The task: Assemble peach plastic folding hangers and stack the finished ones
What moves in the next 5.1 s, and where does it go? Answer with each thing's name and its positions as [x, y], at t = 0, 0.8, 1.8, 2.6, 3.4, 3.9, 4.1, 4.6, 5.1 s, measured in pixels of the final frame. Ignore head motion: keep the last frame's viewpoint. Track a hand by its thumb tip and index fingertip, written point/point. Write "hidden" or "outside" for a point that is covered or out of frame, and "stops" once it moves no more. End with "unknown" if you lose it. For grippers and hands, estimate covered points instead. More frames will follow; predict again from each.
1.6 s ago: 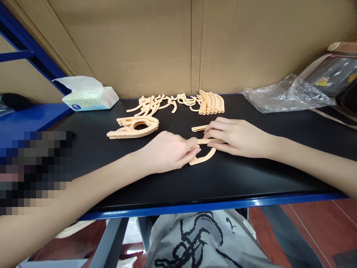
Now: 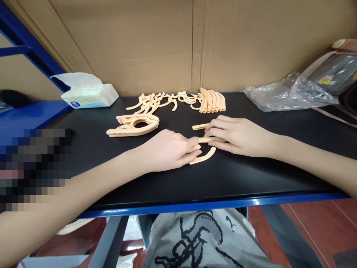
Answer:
peach plastic folding hanger: [209, 134] [208, 134] [212, 134] [208, 132] [210, 130] [217, 116] [217, 118] [211, 132] [223, 116]
peach plastic hanger clip: [195, 147] [195, 147] [195, 147] [195, 148] [191, 142] [188, 137] [188, 137] [189, 137] [191, 138]
left hand: [198, 152]/[186, 153] [198, 152]/[185, 152] [198, 152]/[185, 152] [201, 159]/[186, 151] [197, 147]/[183, 149] [190, 140]/[179, 144] [189, 140]/[180, 144] [188, 141]/[180, 145] [191, 142]/[183, 146]
right hand: [212, 143]/[208, 140] [212, 143]/[207, 140] [213, 142]/[213, 142] [214, 138]/[209, 134] [213, 142]/[203, 137] [218, 134]/[200, 135] [216, 136]/[201, 135] [214, 137]/[203, 131] [214, 137]/[204, 135]

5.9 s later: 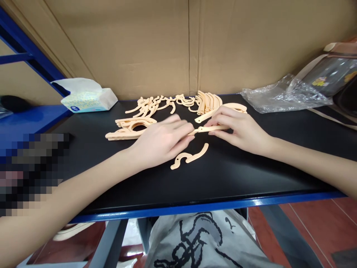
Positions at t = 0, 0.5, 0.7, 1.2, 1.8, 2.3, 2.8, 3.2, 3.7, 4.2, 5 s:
peach plastic folding hanger: [223, 115] [223, 116] [224, 117] [219, 127] [220, 117] [217, 119] [214, 122] [213, 123] [215, 125] [216, 129] [237, 133]
peach plastic hanger clip: [191, 133] [192, 136] [192, 136] [187, 139] [191, 141] [192, 140] [189, 142] stops
left hand: [192, 137]/[188, 140] [191, 144]/[187, 145] [186, 137]/[187, 138] [188, 146]/[182, 140] [196, 147]/[187, 143] [194, 142]/[185, 146] [197, 148]/[186, 146] [198, 151]/[185, 146] [197, 147]/[186, 145] [196, 147]/[184, 147] [197, 150]/[185, 149]
right hand: [213, 131]/[206, 130] [212, 134]/[204, 130] [212, 132]/[205, 131] [211, 132]/[206, 129] [211, 136]/[206, 135] [209, 141]/[204, 140] [208, 143]/[203, 141] [208, 144]/[200, 142] [207, 145]/[200, 140] [206, 149]/[203, 143] [208, 150]/[205, 146]

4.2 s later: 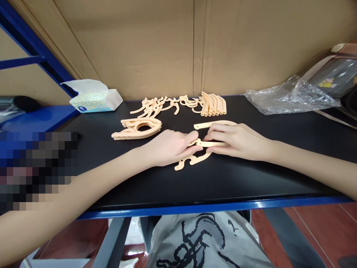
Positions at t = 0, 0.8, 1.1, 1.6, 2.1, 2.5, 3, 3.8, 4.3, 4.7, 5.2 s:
peach plastic folding hanger: [220, 130] [241, 134] [241, 135] [233, 136] [236, 133] [242, 134] stops
right hand: [210, 150]/[207, 144] [211, 151]/[209, 147] [212, 151]/[210, 150] [212, 149]/[211, 149] [211, 149]/[210, 149] [211, 148]/[205, 146] [211, 148]/[207, 148] [212, 149]/[206, 147] [211, 150]/[206, 148] stops

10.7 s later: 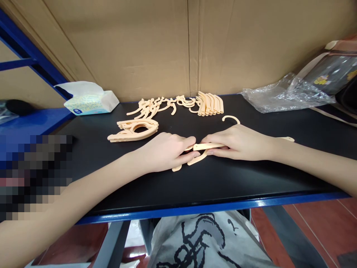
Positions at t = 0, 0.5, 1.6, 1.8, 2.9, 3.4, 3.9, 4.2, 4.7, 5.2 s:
left hand: [197, 155]/[184, 154] [197, 154]/[184, 154] [196, 153]/[184, 154] [197, 152]/[184, 155] [194, 147]/[184, 151] [188, 149]/[183, 153] [188, 150]/[183, 153] [190, 149]/[182, 154] stops

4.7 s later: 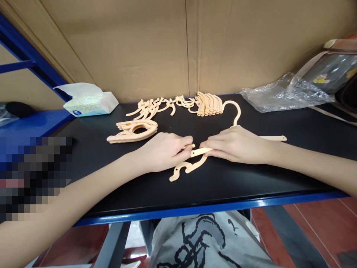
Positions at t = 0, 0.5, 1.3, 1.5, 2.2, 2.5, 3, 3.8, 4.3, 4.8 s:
peach plastic folding hanger: [235, 135] [235, 134] [238, 129] [239, 129] [239, 132] [237, 135] [236, 137] [224, 142] [228, 141] [225, 138]
peach plastic hanger clip: [190, 146] [190, 146] [188, 144] [188, 144] [189, 145] [190, 147] [192, 150] [189, 167] [187, 167] [188, 152]
left hand: [191, 148]/[182, 154] [191, 149]/[182, 154] [198, 154]/[182, 150] [199, 152]/[182, 150] [197, 151]/[181, 146] [197, 153]/[182, 148] [197, 154]/[183, 149] [187, 162]/[184, 165] [181, 162]/[182, 165] [191, 143]/[196, 142]
right hand: [207, 151]/[204, 149] [208, 151]/[204, 149] [209, 147]/[201, 142] [210, 147]/[201, 142] [209, 148]/[201, 144] [209, 150]/[204, 150] [209, 152]/[205, 153] [218, 163]/[210, 144] [235, 158]/[213, 135] [216, 155]/[222, 137]

